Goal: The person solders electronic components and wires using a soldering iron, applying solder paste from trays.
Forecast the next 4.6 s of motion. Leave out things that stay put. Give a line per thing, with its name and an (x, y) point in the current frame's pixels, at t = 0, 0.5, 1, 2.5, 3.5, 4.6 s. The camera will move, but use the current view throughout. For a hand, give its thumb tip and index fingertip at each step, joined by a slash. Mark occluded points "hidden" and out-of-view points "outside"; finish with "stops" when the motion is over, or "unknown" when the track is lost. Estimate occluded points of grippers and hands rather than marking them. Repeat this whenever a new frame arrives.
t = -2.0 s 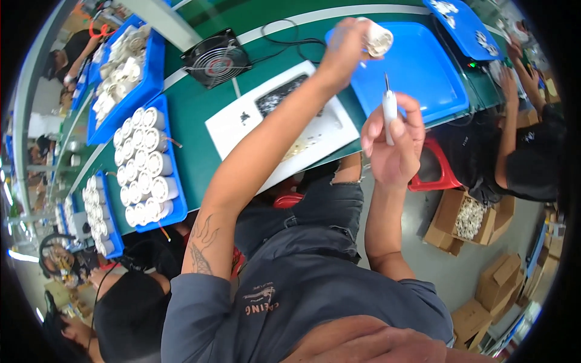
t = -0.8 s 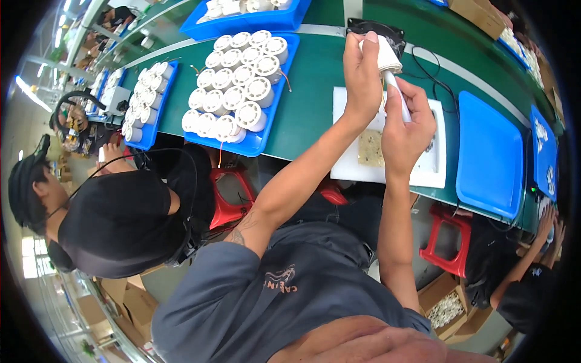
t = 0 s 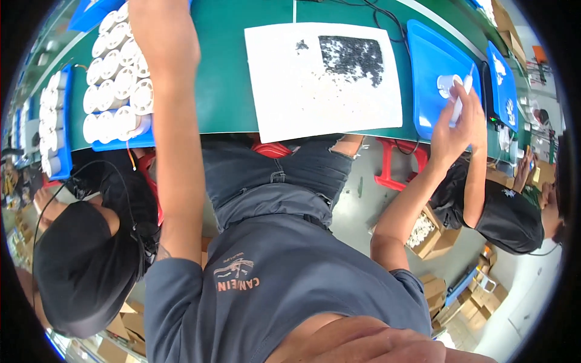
white pen-shaped screwdriver: (462, 95) (474, 85) (395, 48) (354, 43) (356, 50) (258, 66)
white cylindrical housing with wires: hidden hidden (286, 102) (219, 101) (217, 100) (199, 27)
left hand: outside (356, 93)/(367, 74) (301, 118)/(283, 80) (233, 100)/(213, 85) (224, 96)/(210, 86) (152, 31)/(191, 12)
right hand: (453, 102)/(458, 82) (455, 86)/(471, 69) (378, 50)/(382, 20) (353, 39)/(351, 33) (354, 45)/(352, 41) (256, 71)/(246, 44)

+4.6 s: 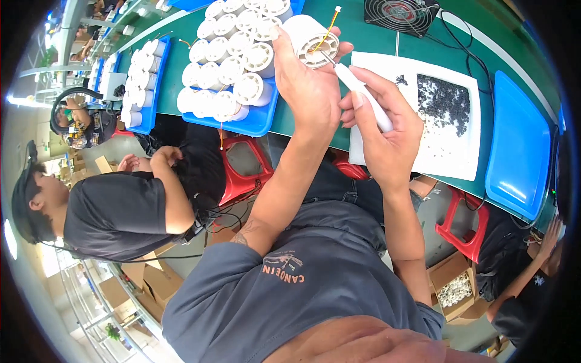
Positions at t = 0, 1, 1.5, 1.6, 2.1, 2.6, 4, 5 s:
white pen-shaped screwdriver: (360, 93) (451, 97) (423, 95) (448, 110) (438, 109) (435, 112) (442, 98) (504, 182)
white cylindrical housing with wires: hidden hidden hidden hidden hidden (369, 111) (368, 106) (521, 100)
left hand: (267, 34)/(303, 26) outside unknown
right hand: (357, 97)/(352, 70) (439, 100)/(444, 73) (410, 88)/(410, 82) (433, 100)/(437, 97) (422, 97)/(428, 101) (415, 99)/(425, 101) (443, 91)/(435, 90) (504, 198)/(509, 175)

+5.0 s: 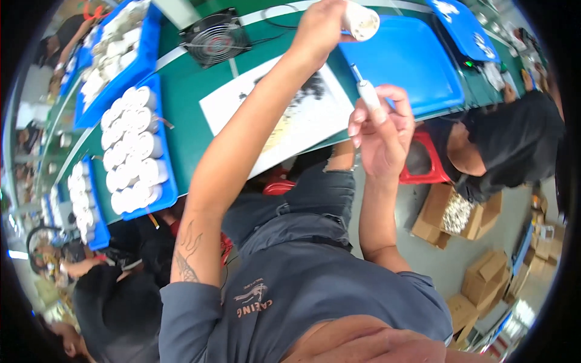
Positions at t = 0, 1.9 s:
white pen-shaped screwdriver: (370, 98) (311, 100)
left hand: (342, 2)/(352, 12) (160, 37)/(154, 42)
right hand: (379, 109)/(374, 88) (303, 102)/(297, 82)

